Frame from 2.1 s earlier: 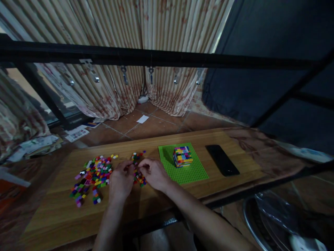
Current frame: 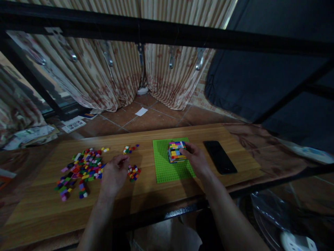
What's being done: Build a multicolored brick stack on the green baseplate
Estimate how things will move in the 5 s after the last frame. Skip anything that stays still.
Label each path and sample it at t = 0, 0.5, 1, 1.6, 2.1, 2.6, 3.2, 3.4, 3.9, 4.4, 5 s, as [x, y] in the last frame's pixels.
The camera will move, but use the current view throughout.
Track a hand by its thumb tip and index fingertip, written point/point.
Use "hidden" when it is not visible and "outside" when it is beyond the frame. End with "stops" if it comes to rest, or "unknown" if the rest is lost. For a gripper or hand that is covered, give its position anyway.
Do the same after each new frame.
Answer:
pale yellow brick: hidden hidden hidden hidden hidden [136, 171] hidden hidden hidden [138, 164] [166, 157]
left hand: [128, 159]/[130, 159] [126, 160]/[128, 159] [118, 169]/[126, 164] [127, 173]/[132, 168] [128, 175]/[137, 169] [125, 172]/[134, 165] [141, 168]/[143, 171] [142, 168]/[144, 172] [135, 161]/[137, 166] [143, 167]/[141, 164] [157, 169]/[156, 162]
right hand: [180, 148]/[181, 144] [183, 147]/[184, 142] [151, 168]/[146, 166] [136, 175]/[132, 172] [138, 173]/[136, 169] [137, 173]/[134, 172] [143, 169]/[144, 158] [143, 170]/[144, 158] [144, 170]/[143, 165] [146, 166]/[144, 161] [168, 158]/[167, 156]

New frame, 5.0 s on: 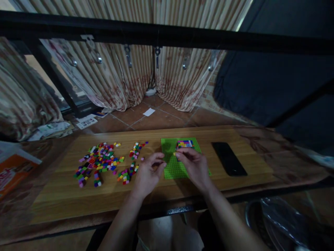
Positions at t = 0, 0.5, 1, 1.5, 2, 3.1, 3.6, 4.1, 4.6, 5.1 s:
pale yellow brick: [175, 153] [190, 151] [190, 150] [186, 151] hidden hidden hidden hidden hidden hidden
yellow brick: hidden hidden hidden hidden hidden hidden [138, 170] [143, 161] [164, 152] [185, 144]
left hand: [166, 164]/[165, 157] [161, 161]/[163, 159] [160, 161]/[162, 159] [157, 160]/[159, 157] [128, 150]/[130, 150] [113, 155]/[114, 154] [116, 155]/[116, 155] [143, 161]/[144, 160] [153, 162]/[152, 165] [139, 164]/[143, 166]
right hand: [177, 154]/[176, 153] [193, 150]/[192, 152] [190, 150]/[193, 150] [192, 148]/[198, 148] [179, 155]/[178, 157] [138, 173]/[136, 168] [140, 171]/[136, 170] [143, 163]/[146, 158] [149, 163]/[151, 159] [187, 145]/[187, 141]

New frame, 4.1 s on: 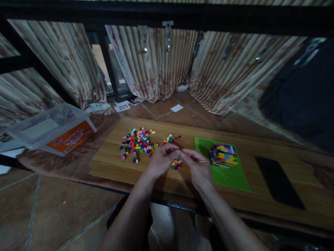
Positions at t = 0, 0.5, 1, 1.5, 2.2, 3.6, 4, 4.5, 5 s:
yellow brick: [181, 151] [205, 149] [232, 147] [242, 156] [250, 152] [181, 163] [180, 163] [182, 164] hidden
left hand: [182, 152]/[181, 151] [191, 155]/[189, 158] [172, 154]/[175, 157] [172, 152]/[172, 153] [170, 148]/[171, 150] [126, 149]/[125, 143] [132, 144]/[134, 142] [135, 146]/[138, 143] [164, 148]/[165, 143]
right hand: [181, 154]/[183, 150] [187, 155]/[187, 152] [235, 148]/[235, 144] [247, 153]/[242, 155] [251, 154]/[251, 152] [183, 164]/[179, 160] [183, 164]/[179, 161] [187, 162]/[182, 160] [185, 160]/[182, 156]

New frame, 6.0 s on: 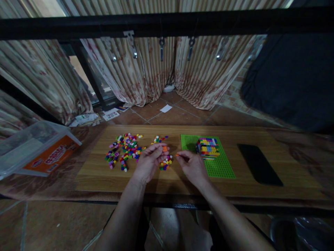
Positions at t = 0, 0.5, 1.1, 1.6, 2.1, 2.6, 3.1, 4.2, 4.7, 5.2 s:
orange brick: [165, 149] [171, 153] [226, 147] [217, 148] [213, 148] [213, 148] [213, 148] hidden hidden hidden
left hand: [166, 149]/[166, 146] [172, 152]/[173, 148] [187, 155]/[186, 152] [188, 155]/[186, 153] [187, 156]/[186, 154] [187, 156]/[186, 155] [166, 147]/[166, 145] [121, 143]/[125, 143] [106, 147]/[106, 146] [108, 145]/[110, 145]
right hand: [177, 157]/[174, 157] [177, 157]/[175, 150] [226, 149]/[223, 146] [220, 149]/[217, 145] [216, 143]/[215, 143] [216, 144]/[216, 142] [240, 140]/[237, 141] [164, 164]/[162, 164] [158, 158]/[155, 157] [146, 152]/[144, 152]

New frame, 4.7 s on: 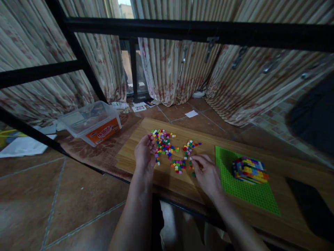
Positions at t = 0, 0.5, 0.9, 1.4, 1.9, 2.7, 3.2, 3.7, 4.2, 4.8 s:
lime green brick: hidden hidden [198, 156] [202, 158] [205, 159] [213, 166] [214, 167] hidden hidden hidden
dark green brick: hidden hidden hidden hidden hidden hidden hidden [206, 149] [214, 161] hidden
left hand: [150, 136]/[151, 135] [154, 135]/[155, 135] [197, 157]/[201, 156] [200, 161]/[203, 163] [180, 159]/[185, 162] [162, 144]/[163, 139] [166, 139]/[168, 138] [207, 150]/[205, 146] [212, 161]/[217, 160] [167, 143]/[168, 141]
right hand: [194, 161]/[189, 159] [179, 152]/[176, 151] [200, 157]/[197, 155] [200, 160]/[199, 159] [206, 157]/[203, 156] [212, 155]/[207, 160] [212, 157]/[207, 157] [223, 162]/[217, 160] [234, 163]/[229, 168] [219, 163]/[213, 166]

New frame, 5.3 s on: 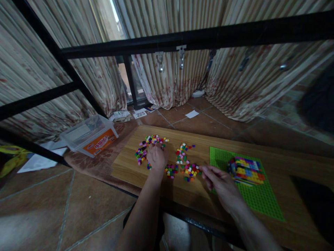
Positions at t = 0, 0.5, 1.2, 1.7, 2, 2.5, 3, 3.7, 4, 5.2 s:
dark green brick: hidden hidden hidden hidden [203, 169] [210, 170] [212, 175] [205, 178] [206, 175] [209, 174]
yellow brick: hidden hidden hidden hidden hidden hidden hidden [187, 158] [203, 165] [207, 170]
left hand: [162, 149]/[161, 147] [178, 151]/[178, 149] [204, 167]/[205, 165] [205, 164]/[205, 169] [201, 163]/[202, 171] [176, 161]/[179, 161] [162, 158]/[167, 153] [190, 160]/[190, 158] [205, 165]/[201, 164] [177, 160]/[180, 158]
right hand: [204, 167]/[200, 169] [209, 165]/[205, 166] [207, 164]/[201, 170] [205, 165]/[203, 171] [203, 167]/[202, 174] [214, 169]/[210, 167] [209, 165]/[207, 169] [201, 168]/[199, 171] [204, 167]/[204, 170] [209, 170]/[207, 169]

